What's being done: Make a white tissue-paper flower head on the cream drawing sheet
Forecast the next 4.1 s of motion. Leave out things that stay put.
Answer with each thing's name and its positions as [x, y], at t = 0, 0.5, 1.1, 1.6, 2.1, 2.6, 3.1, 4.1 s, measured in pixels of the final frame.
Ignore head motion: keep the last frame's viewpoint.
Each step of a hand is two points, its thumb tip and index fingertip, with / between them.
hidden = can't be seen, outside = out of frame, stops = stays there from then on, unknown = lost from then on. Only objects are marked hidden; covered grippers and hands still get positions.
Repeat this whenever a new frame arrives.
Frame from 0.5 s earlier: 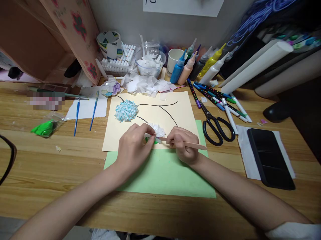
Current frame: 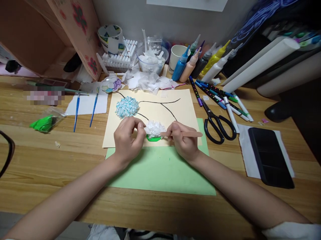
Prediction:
wooden craft stick: [181, 134] [181, 134] [191, 128] [189, 119] [187, 119] [188, 119] [187, 119] [176, 143]
white tissue-paper square: hidden hidden hidden hidden hidden [144, 74] [156, 101] [144, 141]
left hand: [140, 124]/[143, 129] [142, 127]/[144, 134] [135, 119]/[139, 125] [150, 92]/[145, 92] [144, 79]/[140, 68] [142, 71]/[143, 70] [154, 93]/[157, 92] [143, 140]/[144, 128]
right hand: [172, 124]/[168, 138] [175, 124]/[168, 138] [192, 115]/[178, 130] [191, 106]/[182, 120] [189, 107]/[181, 120] [190, 106]/[181, 120] [190, 107]/[181, 121] [166, 137]/[164, 148]

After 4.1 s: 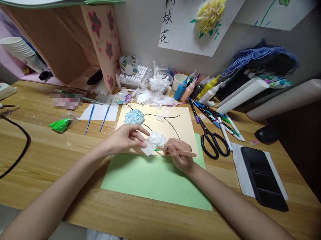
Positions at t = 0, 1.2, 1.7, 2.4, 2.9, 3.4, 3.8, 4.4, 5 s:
wooden craft stick: [177, 152] [173, 153] [173, 148] [181, 141] [176, 151] [168, 154] [172, 153] [172, 152] [171, 155]
white tissue-paper square: [160, 118] [160, 118] [160, 118] [160, 118] [160, 118] [163, 116] [165, 113] [152, 151] [152, 149]
left hand: [147, 146]/[148, 137] [149, 142]/[150, 135] [149, 142]/[150, 135] [153, 118]/[152, 117] [158, 116]/[158, 118] [160, 118]/[160, 118] [162, 112]/[161, 114] [149, 146]/[148, 148] [148, 143]/[148, 144]
right hand: [168, 145]/[165, 156] [163, 146]/[162, 155] [163, 142]/[162, 152] [179, 132]/[170, 143] [171, 143]/[165, 154] [159, 151]/[156, 156] [160, 148]/[159, 155] [164, 146]/[160, 154] [162, 149]/[158, 157]

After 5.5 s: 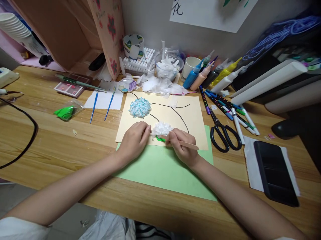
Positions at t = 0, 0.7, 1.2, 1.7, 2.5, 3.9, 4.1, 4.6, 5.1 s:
wooden craft stick: [179, 142] [179, 139] [180, 137] [195, 128] [189, 120] [198, 128] [198, 128] [198, 128] [190, 136]
white tissue-paper square: [173, 103] [173, 103] [173, 103] [173, 103] [173, 103] [171, 102] [171, 101] [172, 102] [162, 94]
left hand: [150, 128]/[149, 134] [149, 127]/[147, 135] [148, 127]/[147, 136] [148, 131]/[147, 136] [169, 100]/[166, 97] [167, 101]/[167, 103] [167, 98]/[166, 100] [165, 100]/[167, 103] [159, 92]/[158, 92]
right hand: [170, 133]/[169, 146] [171, 131]/[169, 143] [172, 129]/[170, 142] [196, 117]/[185, 129] [202, 114]/[195, 122] [202, 117]/[191, 129] [202, 117]/[191, 129] [201, 117]/[190, 129] [189, 125]/[179, 138]

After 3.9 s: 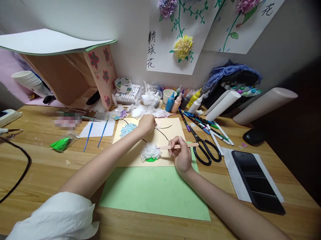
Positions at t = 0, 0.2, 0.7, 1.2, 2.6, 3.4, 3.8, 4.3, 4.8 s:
wooden craft stick: [178, 146] [178, 146] [178, 146] [172, 154] [163, 163] [163, 164] [162, 164] [165, 160] [173, 146]
white tissue-paper square: [157, 125] [158, 124] [158, 125] [145, 122] [148, 161] [147, 161] [147, 160] [147, 160] hidden
left hand: [154, 124]/[154, 126] [153, 121]/[154, 123] [152, 123]/[154, 125] [142, 121]/[142, 121] [141, 159]/[142, 159] [143, 158]/[142, 157] [144, 158]/[142, 157] [144, 154]/[141, 155] [140, 121]/[139, 119]
right hand: [180, 137]/[173, 148] [180, 137]/[173, 148] [179, 137]/[173, 148] [170, 145]/[164, 158] [157, 158]/[155, 167] [157, 158]/[155, 168] [156, 158]/[155, 168] [158, 153]/[157, 165] [171, 136]/[167, 148]

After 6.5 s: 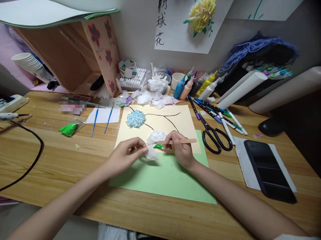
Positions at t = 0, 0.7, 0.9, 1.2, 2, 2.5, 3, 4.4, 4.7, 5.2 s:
wooden craft stick: [177, 141] [183, 136] [192, 123] [178, 135] [188, 147] [171, 146] [179, 153] [172, 149] [174, 148] [172, 147]
white tissue-paper square: [151, 154] [159, 128] [156, 129] [156, 134] [151, 162] [151, 155] [154, 148] stops
white tissue-paper square: hidden [164, 127] [184, 121] [183, 124] stops
left hand: [148, 149]/[147, 152] [162, 123]/[158, 126] [154, 127]/[152, 130] [154, 131]/[151, 133] [152, 160]/[151, 162] [152, 153]/[151, 155] [151, 145]/[151, 146] stops
right hand: [173, 134]/[166, 144] [171, 130]/[176, 130] [181, 120]/[187, 119] [165, 134]/[170, 130] [188, 134]/[179, 154] [167, 139]/[164, 153] [179, 141]/[173, 159] [167, 141]/[167, 156] [173, 137]/[169, 154] [168, 138]/[166, 153]

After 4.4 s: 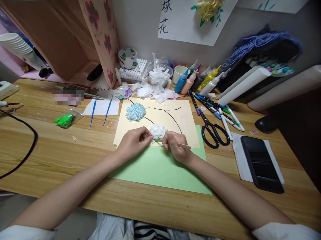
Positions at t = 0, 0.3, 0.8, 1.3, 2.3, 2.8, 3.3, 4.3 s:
wooden craft stick: [173, 143] [175, 141] [172, 140] [191, 139] [190, 121] [191, 120] [179, 136] [188, 133]
white tissue-paper square: [184, 119] [184, 119] [184, 119] [184, 119] [182, 120] [180, 120] [166, 129] [168, 144]
left hand: [152, 138]/[151, 139] [152, 136]/[150, 139] [150, 138]/[150, 141] [149, 134]/[147, 139] [148, 135]/[145, 142] [148, 136]/[144, 143] [164, 133]/[162, 136] [161, 144]/[162, 143]
right hand: [169, 134]/[167, 150] [174, 130]/[169, 148] [170, 131]/[166, 147] [189, 126]/[179, 143] [181, 119]/[184, 118] [180, 118]/[184, 117] [169, 138]/[171, 137] [184, 124]/[177, 138]

